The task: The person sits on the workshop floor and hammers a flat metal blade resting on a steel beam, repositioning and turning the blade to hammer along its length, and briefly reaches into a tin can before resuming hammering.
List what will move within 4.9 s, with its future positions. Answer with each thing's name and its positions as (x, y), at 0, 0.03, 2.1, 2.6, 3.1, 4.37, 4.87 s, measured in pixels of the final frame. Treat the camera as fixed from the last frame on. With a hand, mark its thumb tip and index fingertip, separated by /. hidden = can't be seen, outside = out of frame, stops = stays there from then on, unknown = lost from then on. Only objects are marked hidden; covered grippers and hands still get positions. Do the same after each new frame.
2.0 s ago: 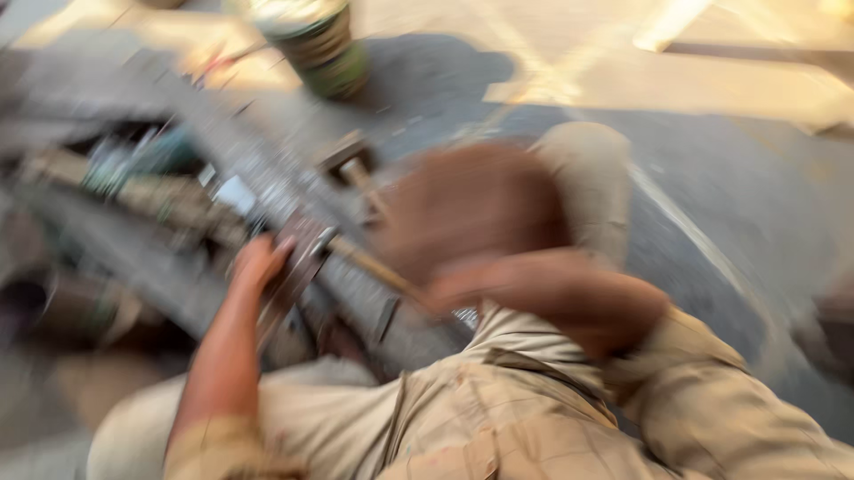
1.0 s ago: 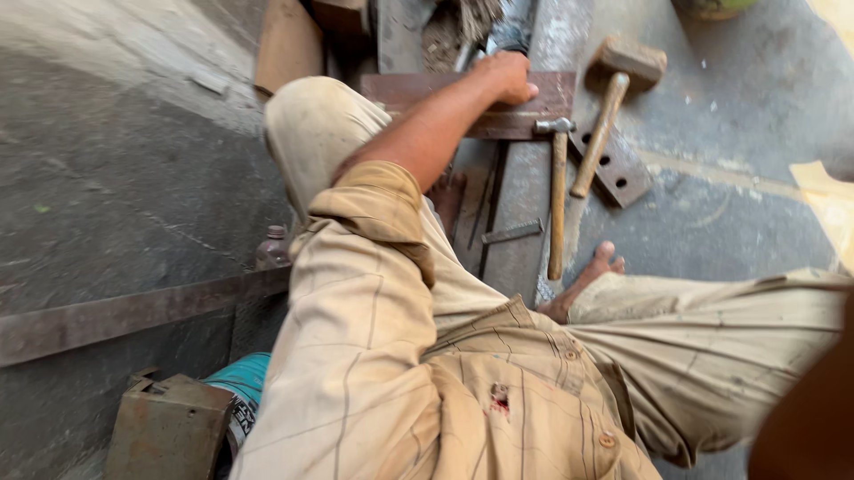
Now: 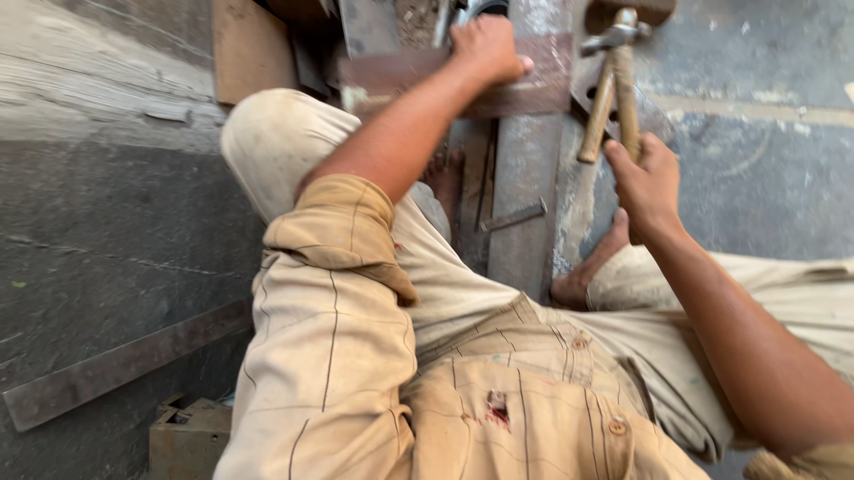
small wooden-handled ball-peen hammer: (626, 100) (630, 97) (665, 135) (613, 159) (637, 108) (625, 168) (574, 233)
right hand: (609, 143)/(617, 157) (614, 141)/(622, 156) (642, 137)/(653, 152) (609, 155)/(609, 166) (616, 129)/(615, 147) (607, 167)/(599, 194) (581, 181)/(576, 200)

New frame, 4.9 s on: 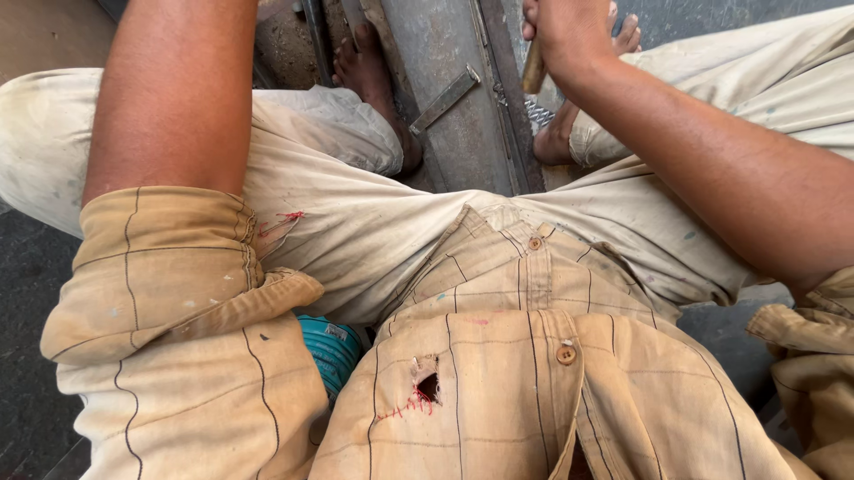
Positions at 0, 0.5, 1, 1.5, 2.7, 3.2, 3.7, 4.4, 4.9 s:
small wooden-handled ball-peen hammer: (535, 64) outside outside outside outside outside outside outside outside
right hand: outside/(529, 11) outside outside outside outside outside/(533, 29) outside outside outside/(528, 9)

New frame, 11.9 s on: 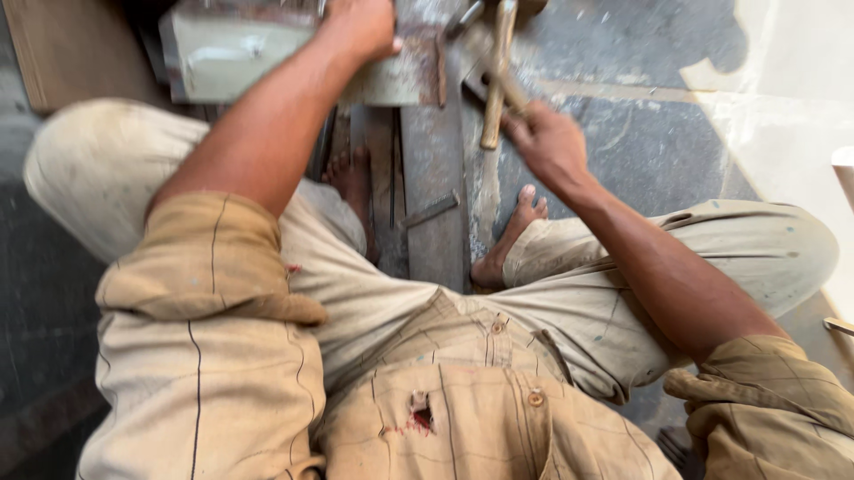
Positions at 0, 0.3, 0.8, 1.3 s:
small wooden-handled ball-peen hammer: (496, 76) (502, 51) (505, 83) (495, 98)
right hand: (513, 116)/(521, 125) (507, 99)/(528, 113) (511, 128)/(528, 144) (509, 133)/(528, 144)

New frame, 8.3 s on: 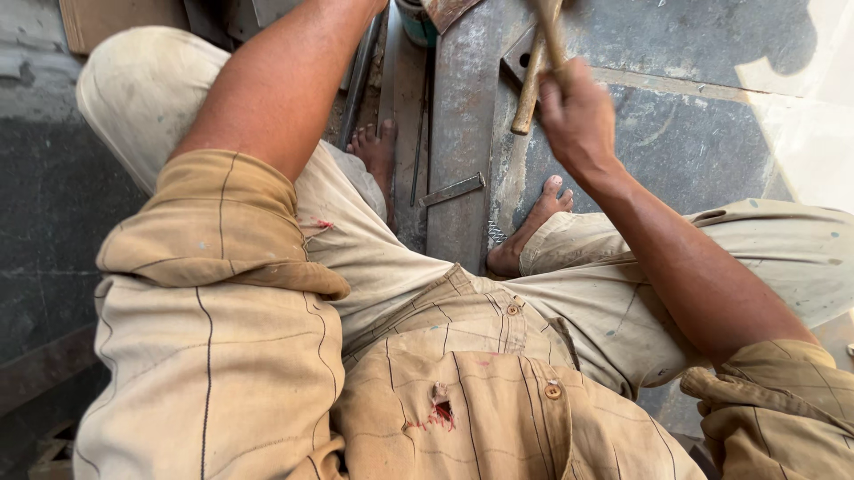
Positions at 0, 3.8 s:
flat rusty metal blade plate: (444, 9) outside
small wooden-handled ball-peen hammer: (551, 37) (518, 57)
left hand: (443, 7)/outside outside
right hand: (543, 78)/(550, 88) (531, 109)/(555, 121)

